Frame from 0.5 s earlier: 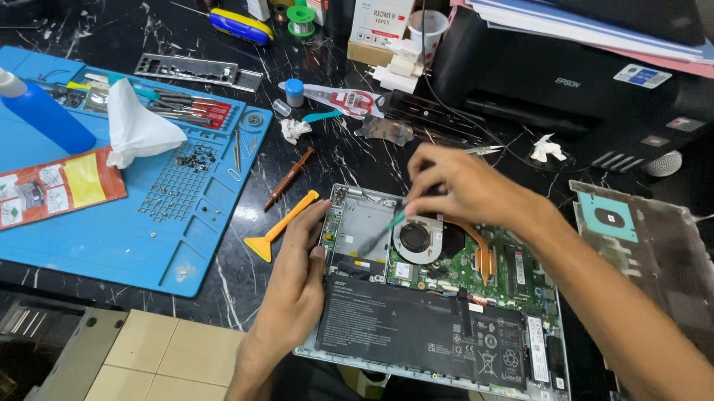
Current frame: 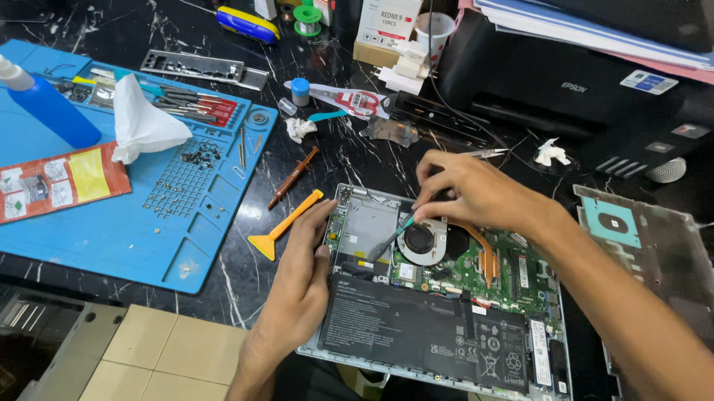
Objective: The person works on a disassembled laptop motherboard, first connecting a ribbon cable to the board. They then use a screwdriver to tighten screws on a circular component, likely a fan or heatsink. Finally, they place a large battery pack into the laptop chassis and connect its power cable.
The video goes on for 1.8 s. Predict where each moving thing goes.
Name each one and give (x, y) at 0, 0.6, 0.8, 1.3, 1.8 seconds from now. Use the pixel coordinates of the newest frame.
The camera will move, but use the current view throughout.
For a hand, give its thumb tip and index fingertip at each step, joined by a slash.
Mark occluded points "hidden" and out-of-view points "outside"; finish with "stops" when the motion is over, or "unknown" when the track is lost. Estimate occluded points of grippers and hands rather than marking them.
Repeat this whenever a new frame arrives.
small teal-handled brush: (394, 235) (381, 200) (381, 199) (379, 197) (379, 204)
right hand: (420, 213)/(421, 207) (405, 197)/(409, 192) stops

